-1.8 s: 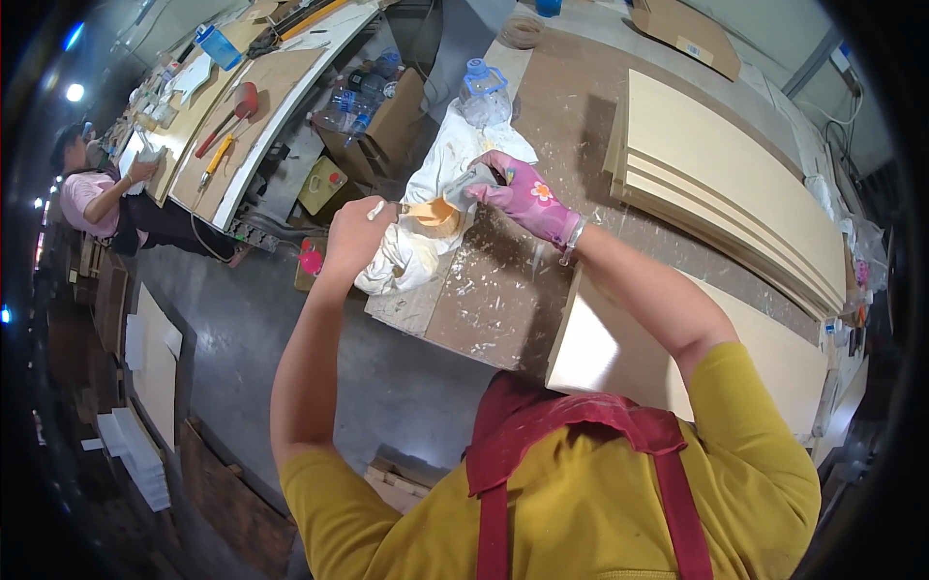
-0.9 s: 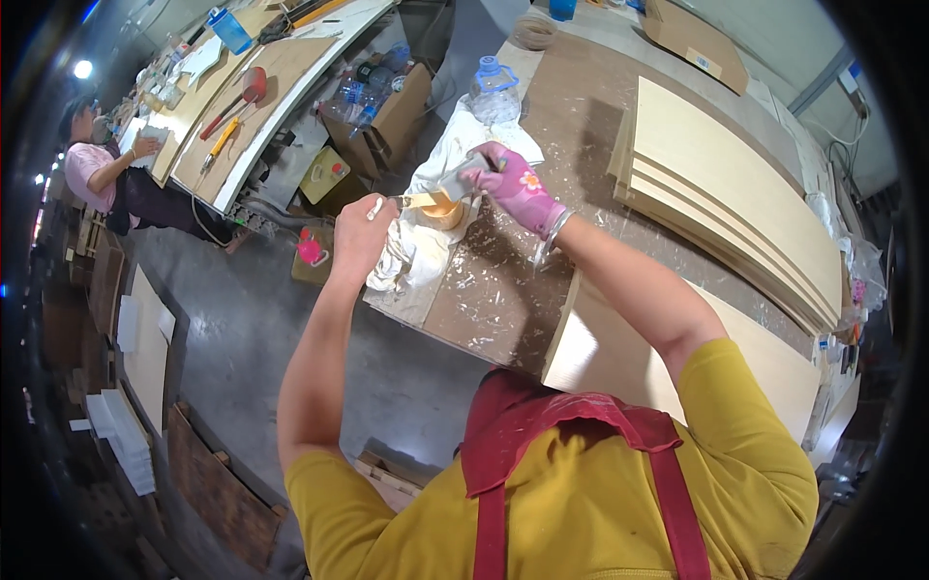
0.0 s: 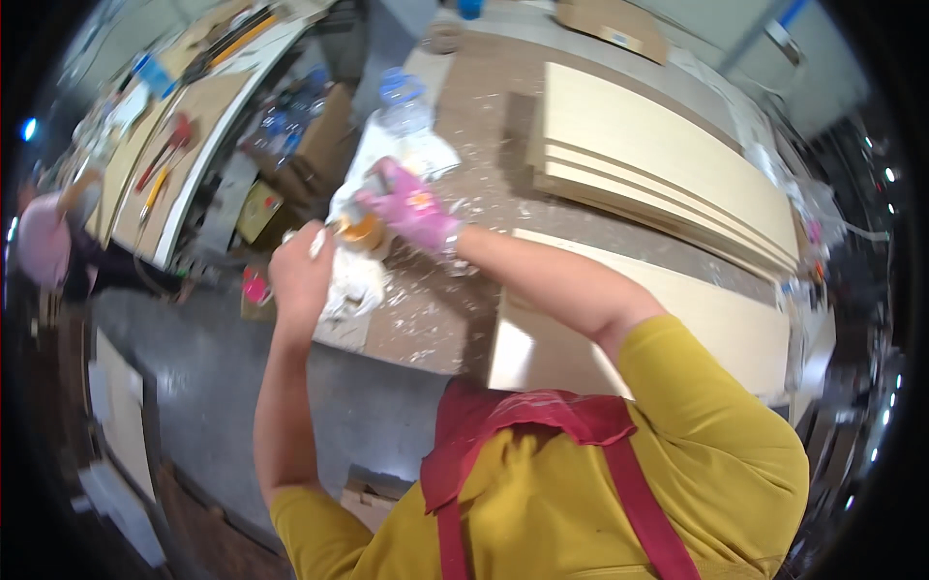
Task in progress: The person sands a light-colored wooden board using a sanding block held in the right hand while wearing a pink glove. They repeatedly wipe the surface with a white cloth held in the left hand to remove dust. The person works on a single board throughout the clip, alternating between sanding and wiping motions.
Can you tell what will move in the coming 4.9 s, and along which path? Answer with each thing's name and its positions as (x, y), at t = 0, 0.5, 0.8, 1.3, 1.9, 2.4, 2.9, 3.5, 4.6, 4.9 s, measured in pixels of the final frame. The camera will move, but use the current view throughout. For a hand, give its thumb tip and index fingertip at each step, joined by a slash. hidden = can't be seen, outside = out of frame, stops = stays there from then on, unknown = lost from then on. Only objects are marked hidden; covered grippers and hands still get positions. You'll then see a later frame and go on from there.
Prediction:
gray sanding block: (364, 197) (389, 185) (365, 187) (361, 186) (493, 176) (554, 200) (536, 212) (701, 264) (792, 318) (793, 321)
crumpled white cloth: (348, 283) (350, 272) (360, 274) (359, 275) (337, 279) (599, 361) (597, 382) (615, 378) (698, 357) (694, 358)
small putty spatula: (332, 225) (344, 217) (349, 209) (349, 202) (354, 222) (354, 222) (354, 222) hidden hidden hidden
left hand: (332, 231)/(326, 232) (334, 225)/(325, 228) (345, 225)/(336, 228) (343, 226)/(335, 226) (320, 225)/(312, 220) (616, 361)/(619, 321) (592, 378)/(611, 357) (622, 364)/(634, 346) (701, 341)/(710, 330) (695, 341)/(706, 330)
right hand: (364, 192)/(380, 178) (402, 167)/(398, 174) (369, 174)/(376, 169) (377, 163)/(378, 166) (516, 163)/(490, 175) (550, 196)/(544, 176) (529, 215)/(534, 201) (698, 264)/(702, 259) (795, 319)/(796, 305) (795, 322)/(796, 307)

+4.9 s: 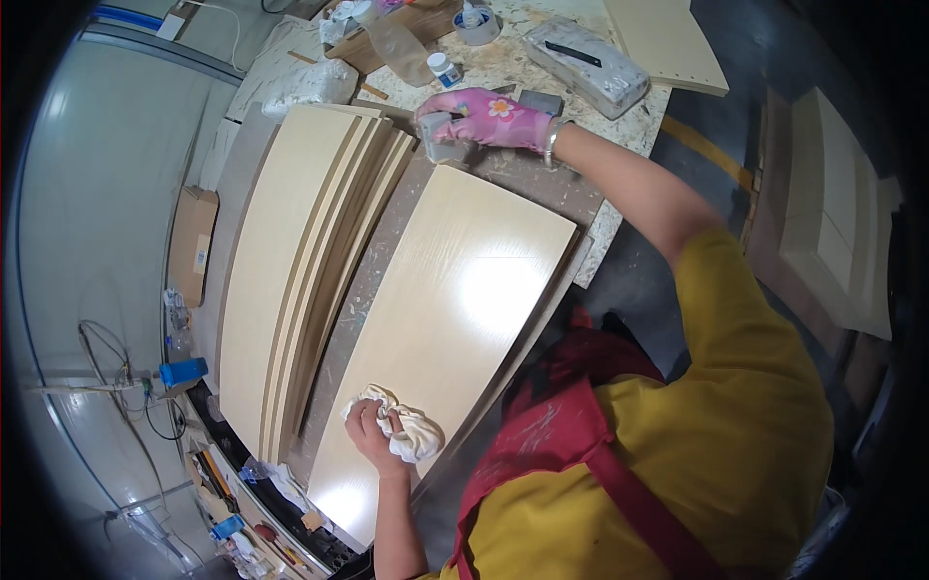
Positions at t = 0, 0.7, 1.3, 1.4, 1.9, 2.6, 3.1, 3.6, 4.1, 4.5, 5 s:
gray sanding block: (443, 136) (445, 139) (464, 141) (467, 151) (614, 229) (576, 268) (570, 300) (482, 422) (450, 459) (426, 496) (386, 536)
crumpled white cloth: (404, 426) (400, 425) (400, 426) (400, 428) (398, 424) (400, 423) (329, 473) (346, 486) (348, 483) (329, 483) (341, 484)
left hand: (390, 414)/(378, 404) (388, 415)/(377, 404) (385, 413)/(372, 403) (385, 413)/(372, 404) (386, 411)/(374, 401) (386, 407)/(378, 398) (323, 469)/(318, 459) (345, 479)/(331, 466) (345, 474)/(334, 465) (333, 485)/(335, 481) (341, 480)/(340, 478)
right hand: (440, 139)/(421, 124) (442, 140)/(424, 123) (467, 148)/(441, 128) (470, 154)/(448, 137) (622, 236)/(607, 201) (567, 284)/(583, 249) (558, 312)/(580, 278) (476, 432)/(489, 402) (441, 468)/(453, 445) (419, 502)/(427, 485) (385, 538)/(382, 530)

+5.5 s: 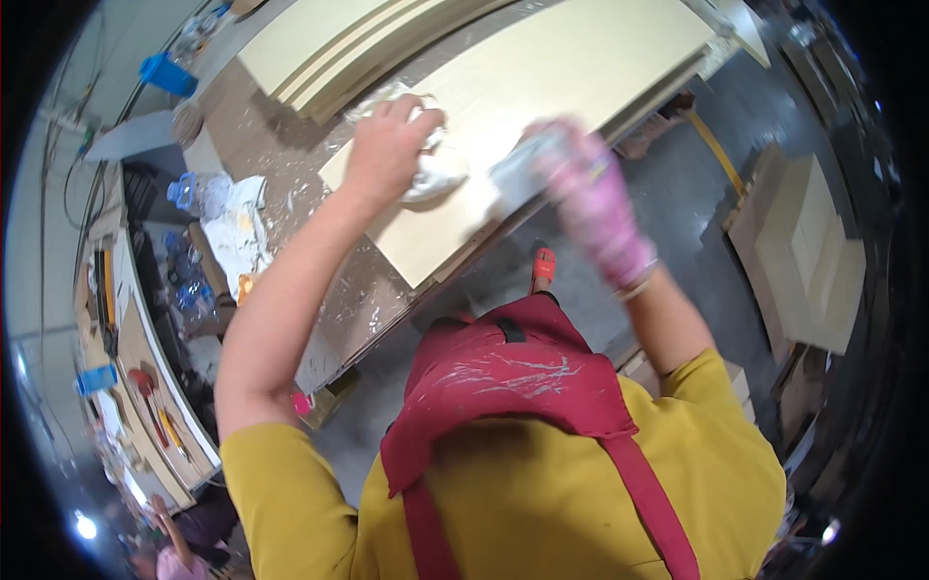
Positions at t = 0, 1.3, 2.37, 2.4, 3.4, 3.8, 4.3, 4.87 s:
gray sanding block: (523, 171) (329, 258) (568, 33) (566, 34) (562, 43) (594, 22) (692, 43) (761, 67)
crumpled white cloth: (418, 152) (557, 186) (336, 174) (318, 187) (370, 125) (522, 27) outside (697, 19)
left hand: (430, 145)/(444, 118) (554, 151)/(535, 140) (315, 165)/(303, 165) (297, 173)/(287, 175) (393, 131)/(383, 119) (533, 27)/(524, 22) outside (711, 51)/(717, 43)
right hand: (532, 161)/(518, 140) (361, 273)/(345, 275) (566, 9)/(546, 4) (569, 10)/(549, 6) (560, 24)/(544, 16) (602, 10)/(583, 1) (695, 34)/(677, 24) (774, 65)/(762, 53)

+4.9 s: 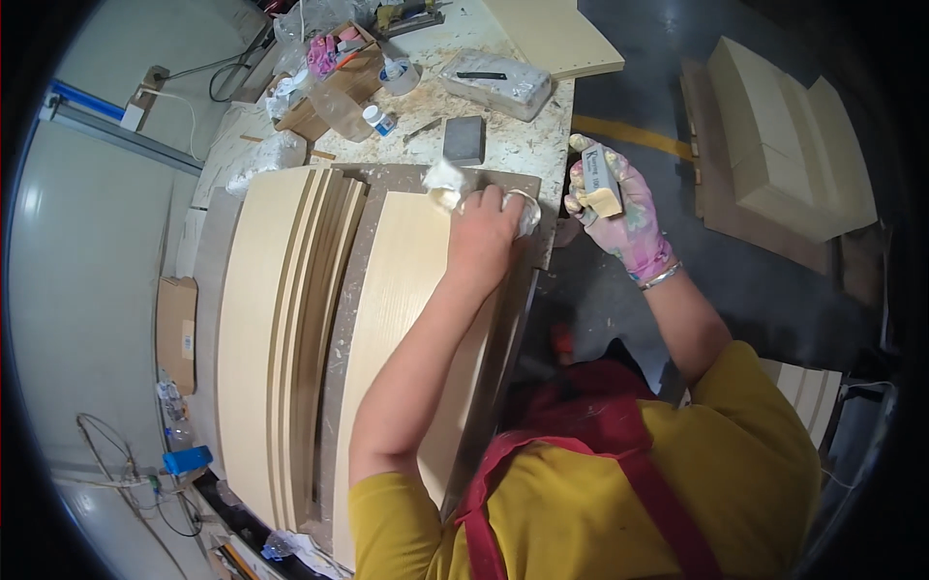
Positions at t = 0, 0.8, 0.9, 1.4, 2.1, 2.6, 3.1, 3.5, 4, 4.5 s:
gray sanding block: (601, 181) (458, 169) (456, 165) (446, 190) (448, 180) (435, 204) (471, 97) (479, 111) (491, 142) (452, 159)
crumpled white cloth: (472, 193) (436, 460) (433, 497) outside (326, 571) (351, 513) (307, 549) outside (431, 555) (393, 366)
light wooden board: (409, 341) (409, 341) (409, 341) (409, 341) (409, 341) (439, 371) (347, 383) (464, 385) (427, 376) (426, 357)
left hand: (520, 226)/(520, 203) (469, 463)/(457, 444) (458, 499)/(440, 484) outside (307, 577)/(313, 568) (359, 495)/(334, 478) (293, 529)/(278, 522) outside (427, 541)/(417, 538) (399, 337)/(364, 317)
right hand: (619, 149)/(590, 147) (458, 159)/(439, 171) (458, 149)/(440, 162) (446, 168)/(429, 179) (451, 158)/(437, 168) (435, 177)/(420, 184) (486, 85)/(462, 96) (489, 84)/(446, 100) (498, 119)/(479, 126) (468, 135)/(455, 136)

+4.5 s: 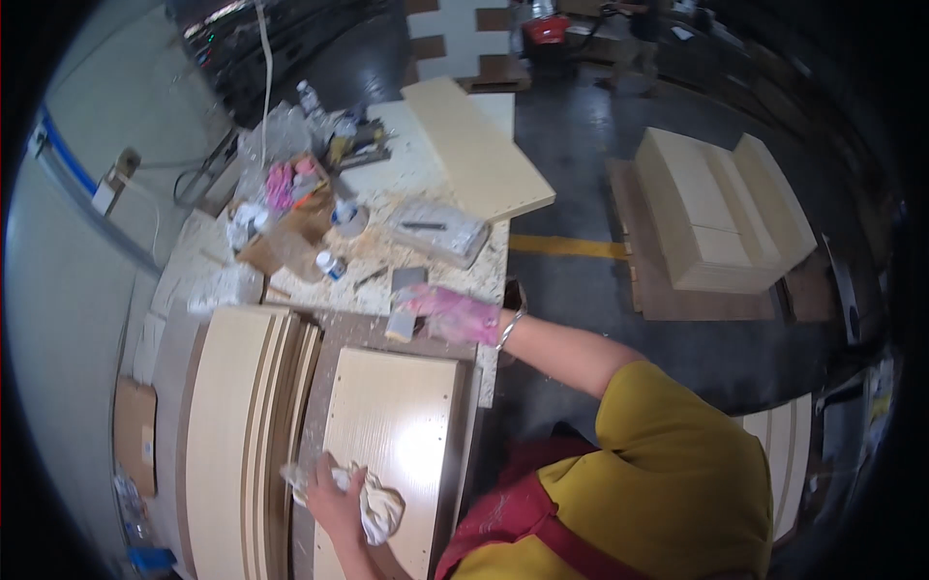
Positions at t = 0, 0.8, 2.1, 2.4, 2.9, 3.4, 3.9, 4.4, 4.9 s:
gray sanding block: (402, 318) (365, 326) (466, 350) (454, 482) (455, 463) (459, 458) (453, 496) (461, 465) (448, 514)
crumpled white cloth: (360, 499) (364, 482) (356, 481) (356, 480) outside outside outside outside outside
left hand: (363, 474)/(329, 457) (349, 452)/(333, 450) (336, 452)/(326, 450) (330, 453)/(321, 452) outside outside outside outside outside
right hand: (415, 296)/(403, 293) (355, 332)/(350, 308) (460, 369)/(459, 341) (453, 482)/(441, 457) (452, 464)/(449, 437) (452, 462)/(452, 433) (448, 506)/(446, 481) (455, 475)/(461, 450) (442, 525)/(443, 501)

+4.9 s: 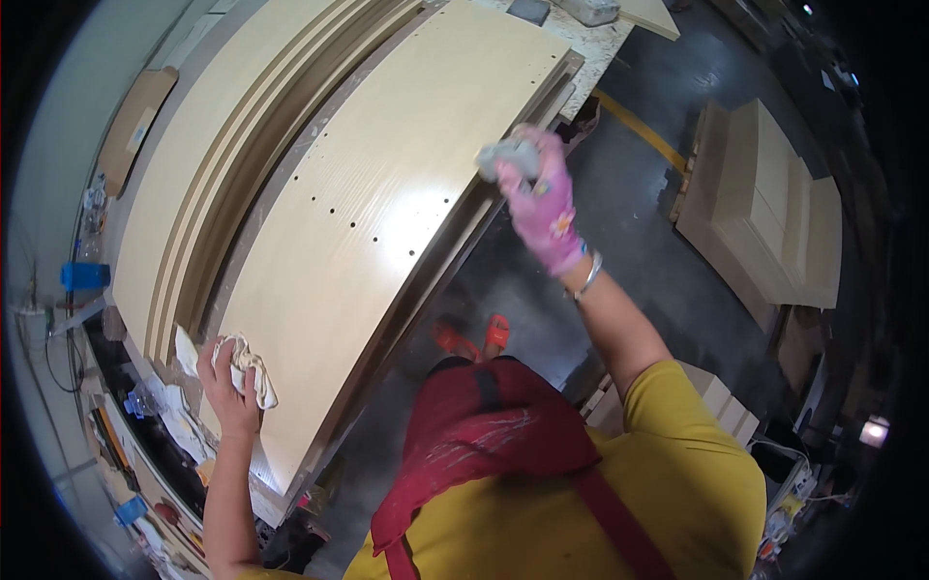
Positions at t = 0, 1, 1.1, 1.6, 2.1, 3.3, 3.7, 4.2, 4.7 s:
gray sanding block: (507, 159) (353, 390) (336, 422) (279, 471) (197, 456) (163, 376) (183, 381) (275, 155) (281, 121)
crumpled white cloth: (237, 367) (227, 384) (230, 382) (230, 377) (341, 367) (280, 407) (286, 412) (282, 419) (311, 232)
left hand: (247, 368)/(230, 342) (244, 377)/(228, 356) (247, 377)/(230, 356) (250, 370)/(231, 347) (333, 357)/(307, 335) (299, 405)/(272, 385) (318, 418)/(287, 402) (304, 415)/(277, 401) (328, 237)/(308, 209)
right hand: (491, 174)/(510, 138) (344, 402)/(354, 374) (334, 431)/(331, 413) (278, 474)/(265, 450) (205, 463)/(187, 450) (166, 391)/(153, 372) (189, 393)/(181, 375) (269, 171)/(268, 151) (296, 136)/(293, 123)

